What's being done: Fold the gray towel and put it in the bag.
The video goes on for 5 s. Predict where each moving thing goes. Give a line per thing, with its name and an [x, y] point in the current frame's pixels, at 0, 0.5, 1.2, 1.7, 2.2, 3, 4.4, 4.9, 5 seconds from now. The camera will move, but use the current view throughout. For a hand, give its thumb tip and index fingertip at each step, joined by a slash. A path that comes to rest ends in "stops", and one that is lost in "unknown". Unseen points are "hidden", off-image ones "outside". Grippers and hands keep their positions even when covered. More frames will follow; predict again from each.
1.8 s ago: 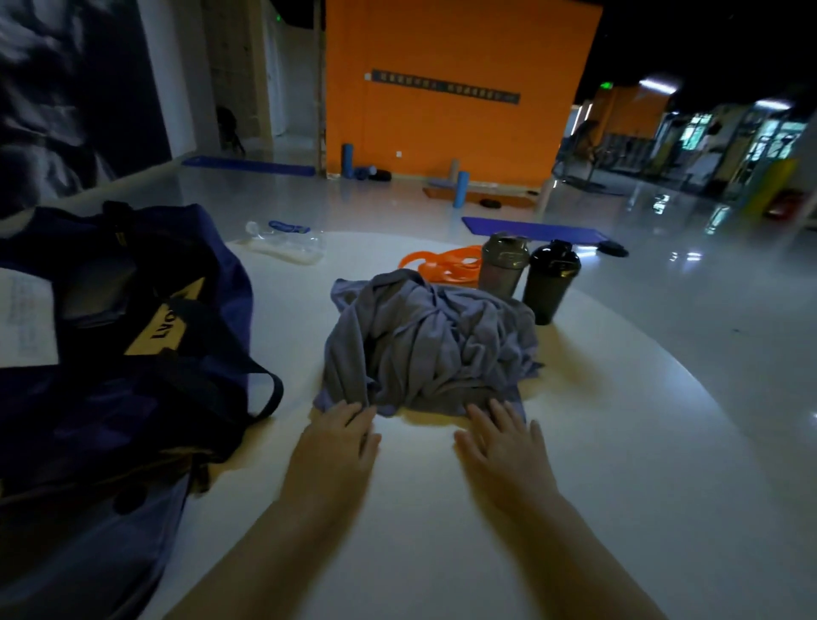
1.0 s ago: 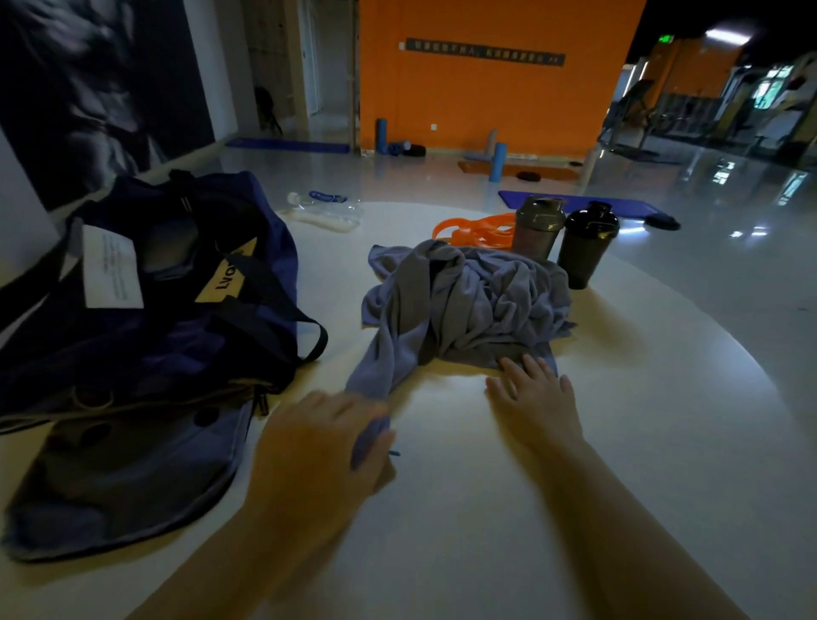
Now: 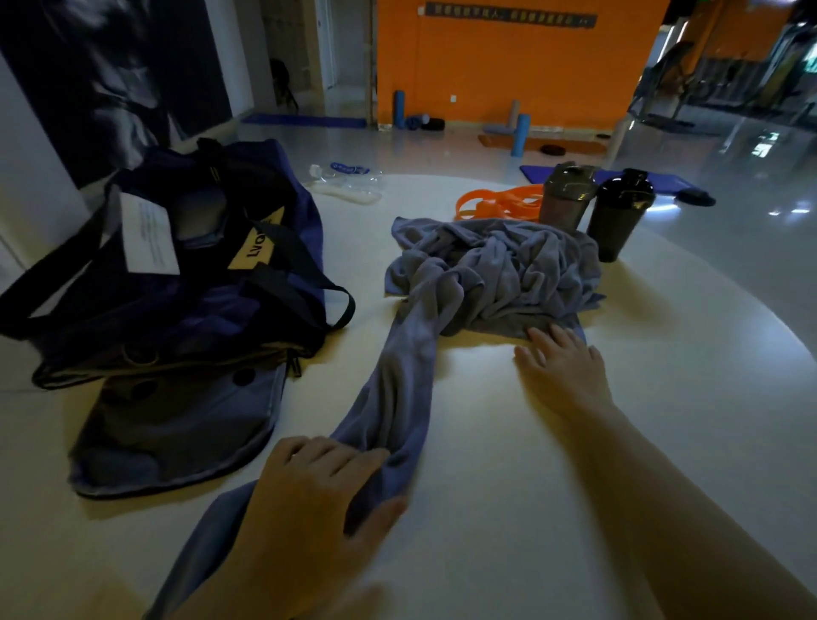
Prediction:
gray towel: [389, 409] [409, 441] [485, 393] [394, 477] [468, 430] [456, 372] [520, 456] [515, 475] [514, 479]
left hand: [406, 491]/[383, 470] [476, 361]/[462, 322] [486, 471]/[501, 431] [411, 579]/[390, 478] [382, 370]/[378, 367] [373, 336]/[386, 328] unknown
right hand: [523, 347]/[531, 324] [526, 344]/[532, 320] [557, 353]/[551, 331] [547, 416]/[548, 407] [720, 323]/[706, 322] [553, 399]/[546, 401] [524, 611]/[524, 599] unknown

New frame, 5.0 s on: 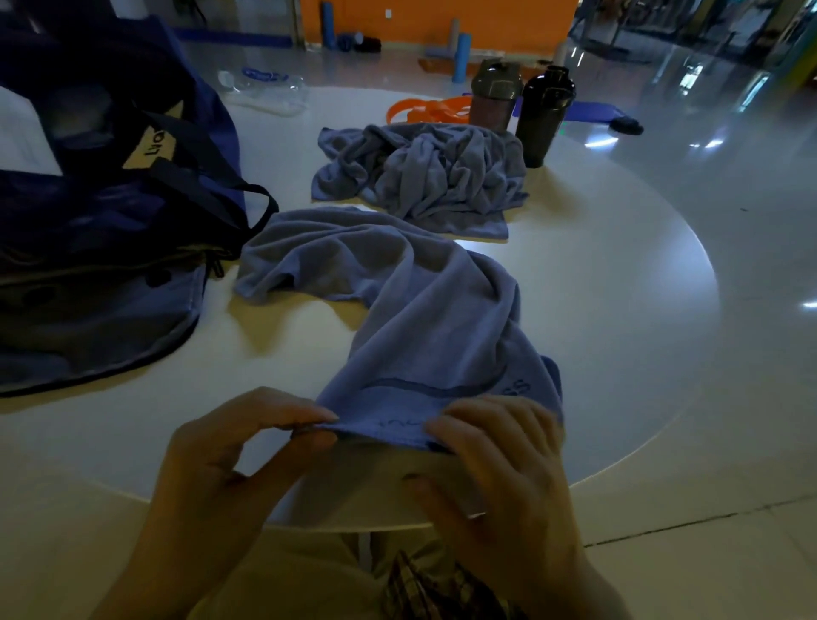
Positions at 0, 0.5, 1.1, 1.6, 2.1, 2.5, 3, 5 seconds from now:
gray towel: [421, 313] [411, 305] [369, 293] [378, 219] outside hidden outside [428, 291]
right hand: [416, 451]/[429, 419] [530, 393]/[527, 384] [541, 336]/[545, 328] [565, 106]/[555, 79] unknown

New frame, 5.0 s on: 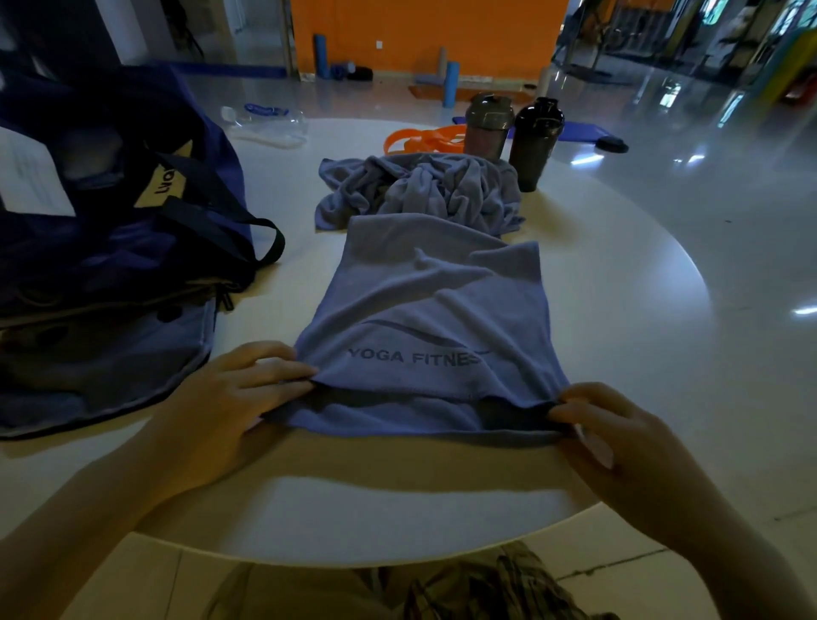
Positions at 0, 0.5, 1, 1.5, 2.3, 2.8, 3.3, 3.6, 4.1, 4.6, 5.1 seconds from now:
gray towel: [434, 320] [437, 332] [443, 332] [446, 333] [455, 250] [449, 102] [455, 97] [464, 118] [460, 168] [449, 186] [462, 169]
right hand: [555, 451]/[540, 425] [578, 408]/[567, 397] [573, 426]/[566, 397] [636, 390]/[591, 384] [628, 203]/[630, 203] outside outside outside outside outside outside

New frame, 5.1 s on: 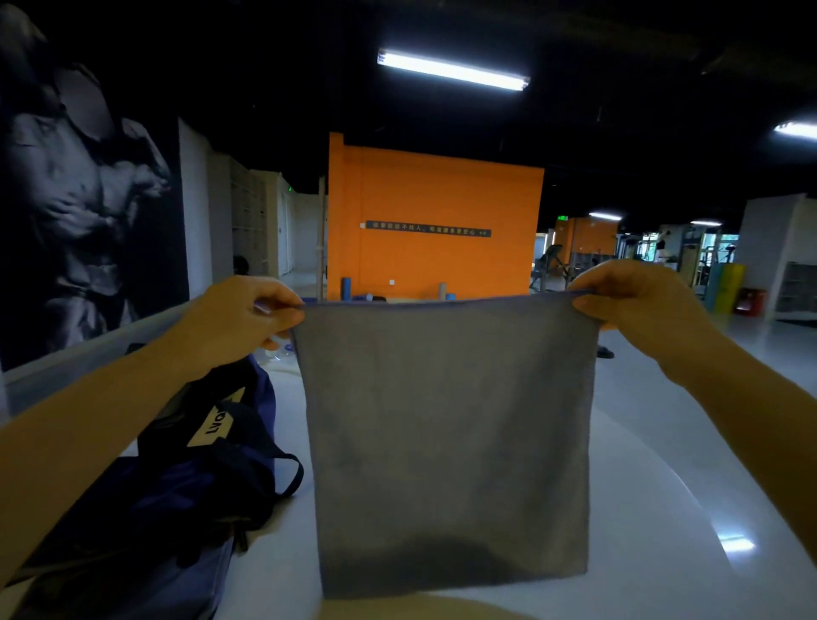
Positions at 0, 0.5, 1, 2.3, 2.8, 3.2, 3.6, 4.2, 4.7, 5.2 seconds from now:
gray towel: [449, 441] [438, 417] [465, 436] outside outside outside [464, 590] outside outside outside
left hand: [300, 312]/[308, 307] [283, 276]/[289, 269] [273, 234]/[279, 215] unknown
right hand: [577, 298]/[568, 288] [594, 279]/[589, 274] [668, 239]/[659, 236] outside outside outside [672, 586]/[646, 530] [513, 616]/[513, 566] outside/[450, 584] outside/[433, 599]

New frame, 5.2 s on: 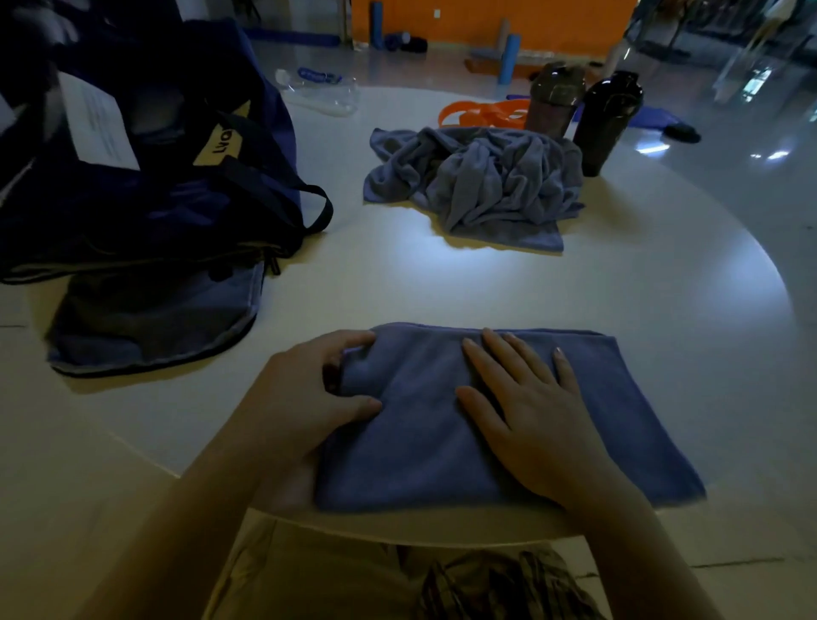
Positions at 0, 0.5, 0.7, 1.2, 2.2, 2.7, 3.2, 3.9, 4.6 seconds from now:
gray towel: [479, 419] [476, 418] [483, 411] [586, 419] [580, 415] [600, 444] [548, 446] [530, 456] [541, 412]
left hand: [387, 401]/[384, 326] [372, 423]/[371, 333] [410, 390]/[386, 291] [593, 362]/[604, 293] [584, 436]/[550, 338] [606, 428]/[597, 385] [561, 426]/[520, 342] [560, 371]/[565, 320] [583, 403]/[576, 317]
right hand: [479, 391]/[473, 329] [477, 392]/[465, 330] [506, 325]/[537, 296] [620, 403]/[672, 327] [643, 439]/[662, 413] [694, 415]/[684, 389] [612, 397]/[610, 370] [561, 351]/[567, 354] [574, 343]/[595, 300]

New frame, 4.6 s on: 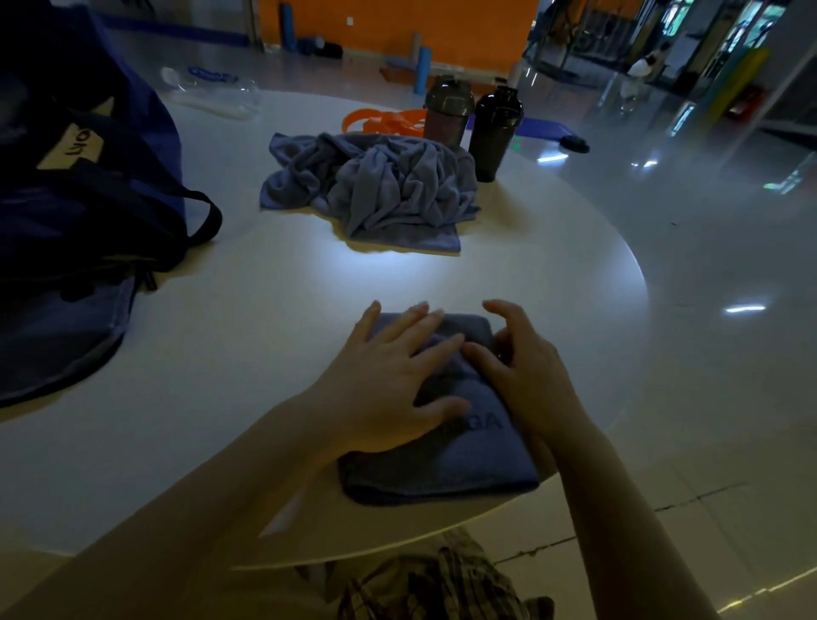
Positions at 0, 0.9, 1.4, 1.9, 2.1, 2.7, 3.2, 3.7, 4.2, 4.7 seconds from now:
gray towel: [438, 412] [391, 407] [335, 385] [164, 357] [71, 332] outside outside outside outside outside
navy duffel bag: [70, 173] [70, 173] [70, 173] [70, 173] [70, 173] outside outside [28, 278] [24, 270] [72, 282]
left hand: [470, 400]/[464, 318] [367, 462]/[355, 308] [237, 356]/[218, 292] [152, 404]/[109, 256] [40, 353]/outside outside outside outside outside outside
right hand: [465, 342]/[482, 299] [385, 377]/[400, 341] [325, 356]/[323, 290] [146, 309]/[116, 215] [88, 260]/[108, 205] [33, 179]/[62, 136] [69, 230]/[64, 177] [158, 361]/[132, 281] [52, 222]/[91, 143] [114, 199]/[114, 109]

